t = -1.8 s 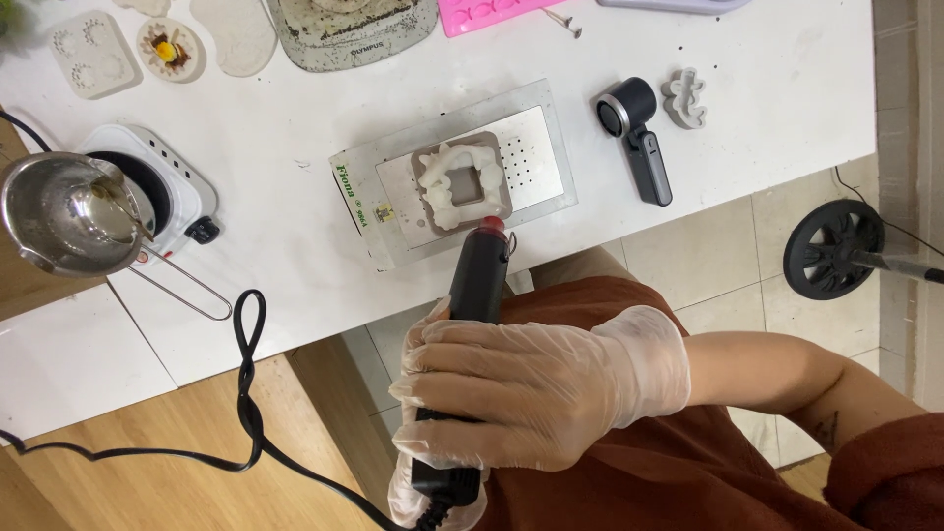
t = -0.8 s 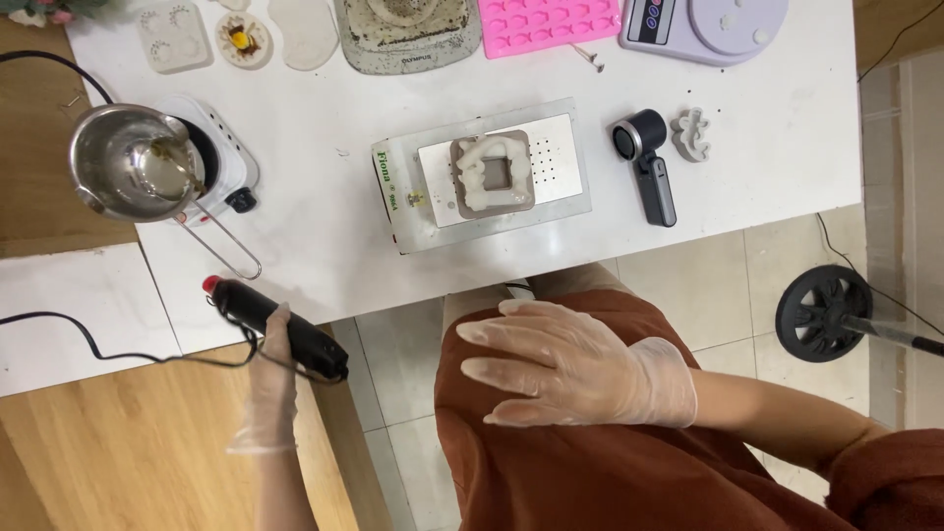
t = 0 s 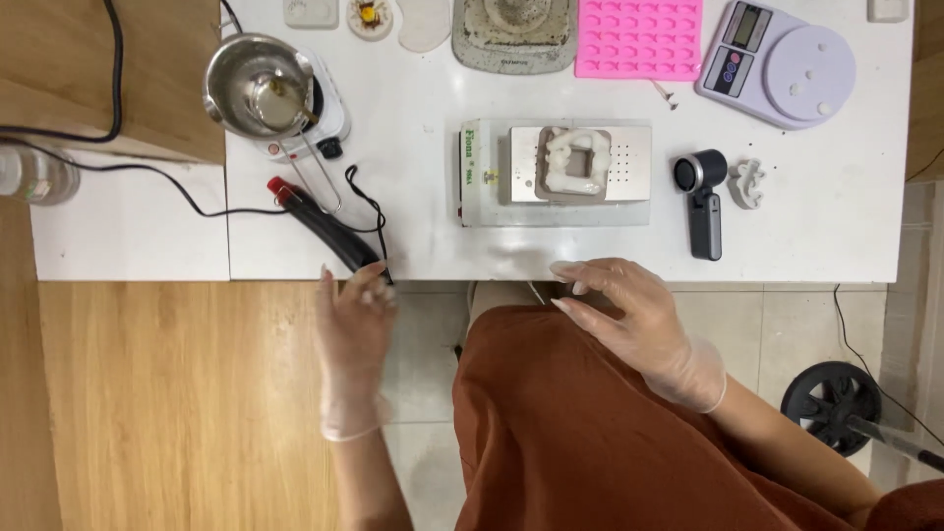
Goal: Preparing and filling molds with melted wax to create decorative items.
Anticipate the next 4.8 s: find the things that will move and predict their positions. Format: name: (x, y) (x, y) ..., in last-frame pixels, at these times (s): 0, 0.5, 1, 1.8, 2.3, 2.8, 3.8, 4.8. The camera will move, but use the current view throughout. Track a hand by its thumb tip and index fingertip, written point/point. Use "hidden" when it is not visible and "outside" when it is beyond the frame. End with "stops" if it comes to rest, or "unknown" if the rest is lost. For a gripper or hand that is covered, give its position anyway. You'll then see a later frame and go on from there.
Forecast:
small white wax piece: (383, 294) (555, 273) (569, 265) (561, 270) (562, 265) (563, 246) (578, 193) (577, 193)
left hand: (328, 268)/(383, 270) (478, 263)/(549, 218) (515, 268)/(565, 214) (559, 271)/(563, 245) (558, 266)/(566, 239) (559, 244)/(570, 225) (529, 243)/(538, 221) (533, 241)/(542, 220)
right hand: (560, 312)/(559, 270) (559, 298)/(570, 261) (580, 278)/(580, 259) (581, 285)/(585, 265) (581, 276)/(584, 252) (577, 262)/(581, 238) (585, 203)/(591, 189) (588, 207)/(583, 192)

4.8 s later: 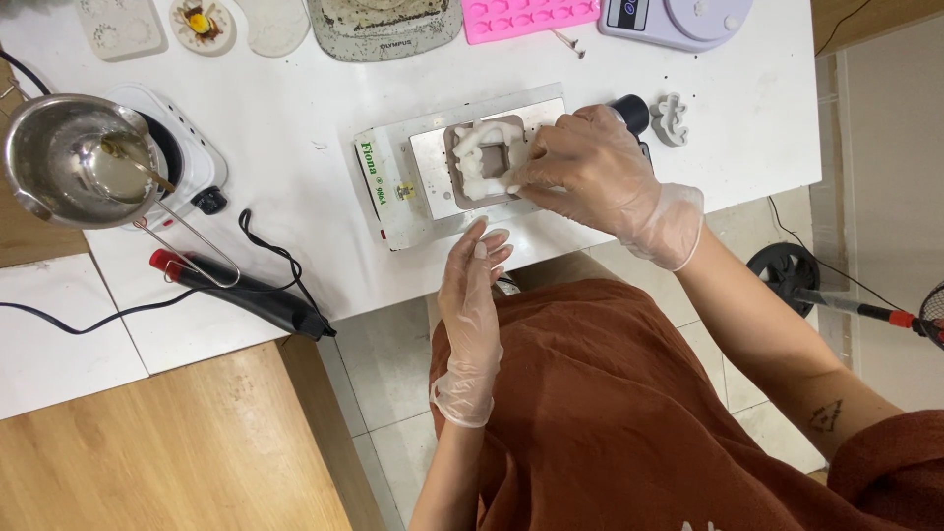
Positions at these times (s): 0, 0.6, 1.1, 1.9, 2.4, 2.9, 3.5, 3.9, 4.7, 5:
small white wax piece: (512, 187) (516, 186) (524, 177) (521, 176) (523, 174) (525, 170) (545, 166) stops
left hand: (477, 250)/(482, 222) (510, 244)/(492, 220) (525, 215)/(489, 180) (524, 219)/(490, 182) (521, 221)/(489, 183) (523, 221)/(492, 182) (526, 198)/(519, 170) (524, 211)/(522, 177) (518, 218)/(524, 184) (516, 217)/(523, 183)
right hand: (526, 200)/(517, 185) (550, 203)/(548, 168) (533, 205)/(527, 171) (529, 198)/(525, 180) (528, 198)/(526, 181) (532, 197)/(527, 173) (565, 177)/(561, 151) (559, 179)/(548, 161) (549, 188)/(531, 163) (550, 187)/(532, 164)

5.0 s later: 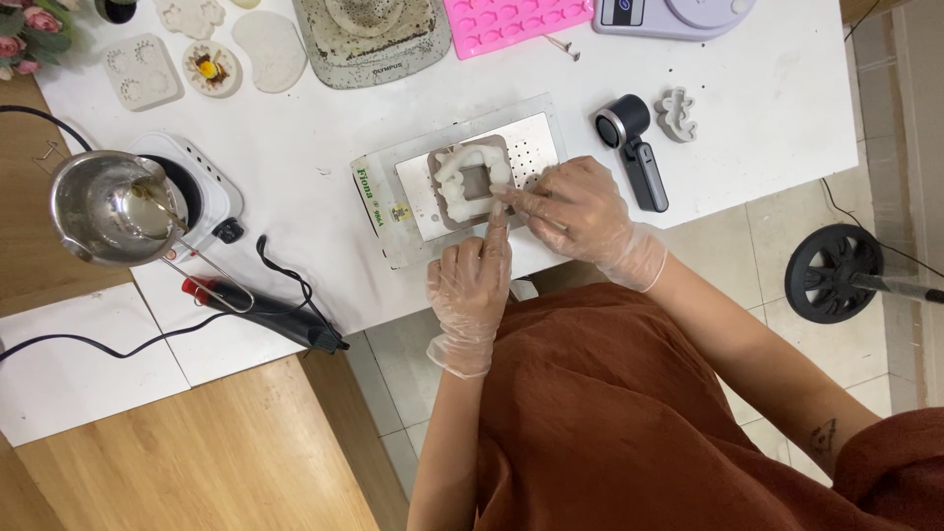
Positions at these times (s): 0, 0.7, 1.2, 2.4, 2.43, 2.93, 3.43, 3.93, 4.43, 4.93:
left hand: (495, 237)/(494, 208) (488, 240)/(470, 214) (485, 241)/(468, 216) (474, 249)/(455, 226) (472, 250)/(453, 227) (467, 271)/(446, 250) (459, 280)/(445, 259) (561, 314)/(549, 284) unknown
right hand: (521, 209)/(499, 189) (500, 219)/(494, 202) (501, 216)/(498, 203) (500, 209)/(491, 198) (499, 208)/(491, 198) (502, 197)/(499, 189) (523, 171)/(518, 147) (691, 101)/(678, 91) (707, 89)/(699, 75) (729, 16)/outside

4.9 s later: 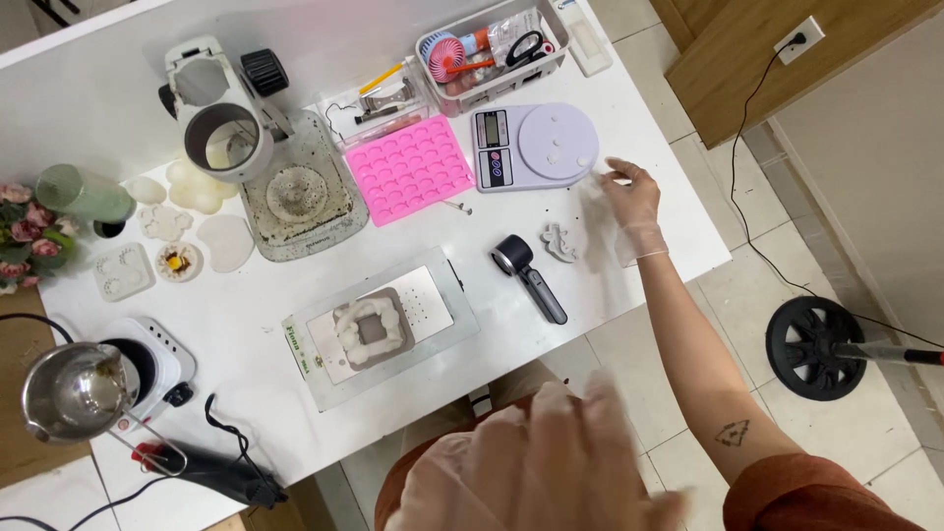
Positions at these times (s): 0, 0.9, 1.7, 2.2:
small white wax piece: (555, 143) hidden (417, 304) (409, 316)
left hand: (630, 491)/(556, 390) (496, 442)/(468, 417) (476, 490)/(456, 455) (449, 502)/(431, 468)
right hand: (600, 181)/(608, 163) (573, 132)/(575, 127) (434, 309)/(430, 297) (429, 320)/(415, 311)

